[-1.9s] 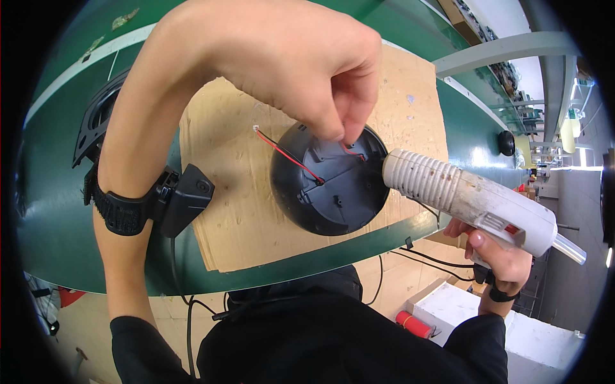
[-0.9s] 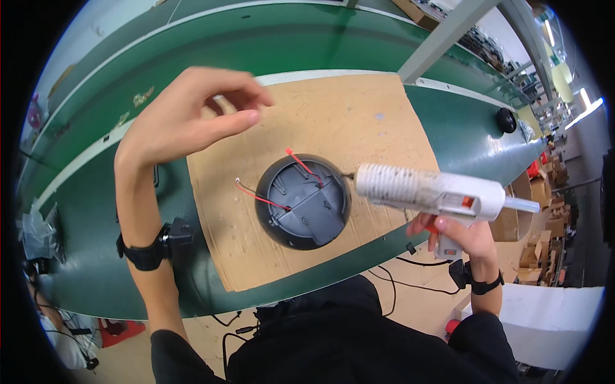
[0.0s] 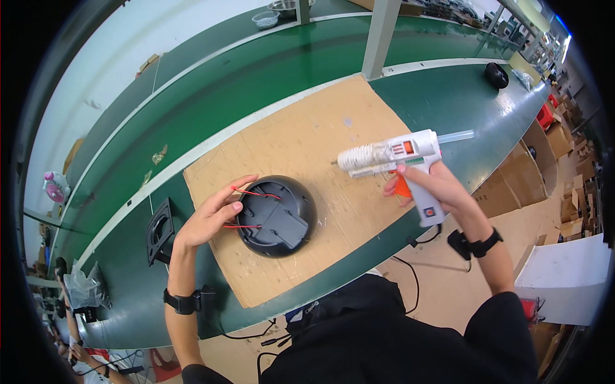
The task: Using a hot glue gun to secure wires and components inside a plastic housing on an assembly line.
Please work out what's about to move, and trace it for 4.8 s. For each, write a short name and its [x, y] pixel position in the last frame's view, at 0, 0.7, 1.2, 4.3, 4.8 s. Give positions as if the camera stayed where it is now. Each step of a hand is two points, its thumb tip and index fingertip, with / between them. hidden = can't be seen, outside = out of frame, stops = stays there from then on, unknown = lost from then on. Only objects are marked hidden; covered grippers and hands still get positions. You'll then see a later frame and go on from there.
white hot glue gun: [404, 158] [404, 155] [382, 157] stops
round black housing with wires: [275, 216] [284, 183] [443, 170] [471, 77] [471, 77]
left hand: [242, 204]/[255, 177] [227, 175]/[234, 147] [281, 176]/[298, 166] unknown
right hand: [397, 169]/[390, 166] [392, 204]/[401, 157] [430, 228]/[457, 151] [481, 132]/[484, 126] [473, 134]/[478, 127]

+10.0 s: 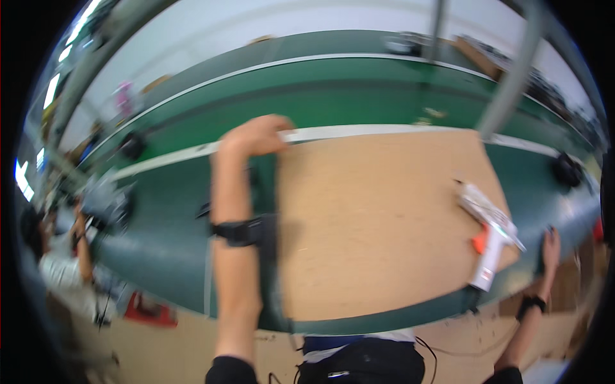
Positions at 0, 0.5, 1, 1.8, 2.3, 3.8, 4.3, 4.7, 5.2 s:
round black housing with wires: [133, 145] [133, 145] [133, 145] [133, 145] [133, 145] [154, 134] [157, 135] [163, 132] [346, 193]
left hand: [282, 150]/[289, 132] [268, 148]/[274, 139] [265, 149]/[271, 138] [270, 150]/[276, 137] [276, 148]/[279, 138] [156, 146]/[153, 143] [163, 148]/[157, 137] [168, 143]/[163, 136] [318, 240]/[337, 223]

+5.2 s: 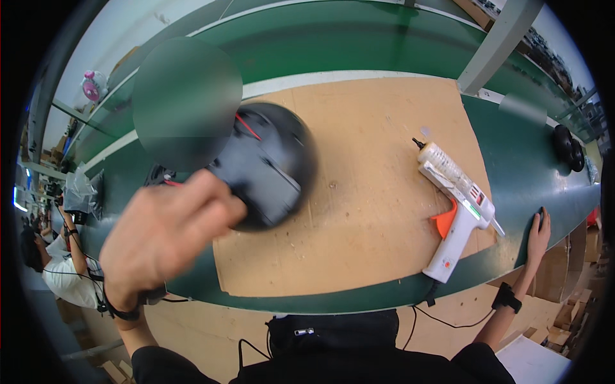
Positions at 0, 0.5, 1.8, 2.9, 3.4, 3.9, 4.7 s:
white hot glue gun: [463, 196] [463, 196] [528, 246] [504, 261] [498, 265] [502, 274] [502, 272]
round black housing with wires: [256, 166] [306, 242] [308, 237] stops
left hand: [219, 229]/[232, 211] [252, 251]/[268, 235] [362, 167]/[350, 169] [368, 175]/[363, 166] [356, 180]/[350, 166] [372, 175]/[365, 163] [263, 213]/[282, 202]
right hand: [539, 215]/[544, 208] [526, 242]/[518, 240] [491, 314]/[494, 269] [446, 330]/[493, 277] [432, 344]/[490, 273] [433, 345]/[498, 273] [440, 343]/[498, 275]

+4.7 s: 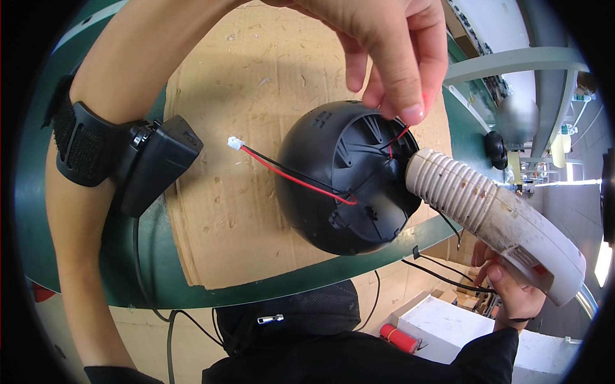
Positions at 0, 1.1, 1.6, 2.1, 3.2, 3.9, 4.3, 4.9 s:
white hot glue gun: [504, 221] [507, 219] [503, 221] [494, 233] [482, 245] [486, 252] [483, 255] [481, 250]
left hand: [426, 133]/[410, 126] [458, 113]/[449, 115] [452, 109]/[415, 88] [315, 186]/[329, 153] [475, 117]/[440, 127] [487, 121]/[449, 130] unknown
right hand: [493, 270]/[508, 222] [492, 269]/[501, 221] [493, 263]/[503, 224] [477, 284]/[491, 222] [442, 301]/[475, 255] [478, 277]/[489, 281] [472, 241]/[479, 245] [482, 286]/[485, 277]

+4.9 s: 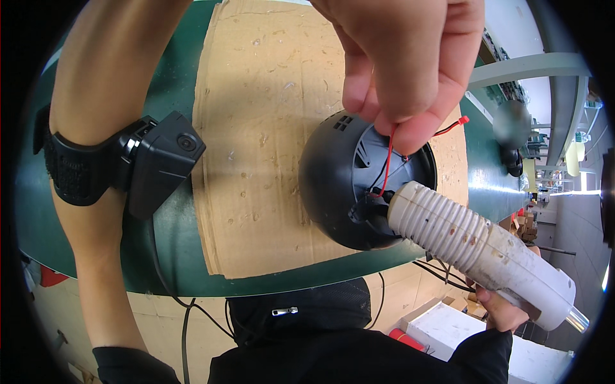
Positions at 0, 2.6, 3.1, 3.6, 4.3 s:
white hot glue gun: [490, 254] [475, 263] [473, 259] [462, 259] [474, 255]
right hand: [490, 290]/[493, 281] [467, 281]/[477, 257] [474, 265]/[482, 242] [478, 261]/[488, 236] [475, 271]/[486, 246]

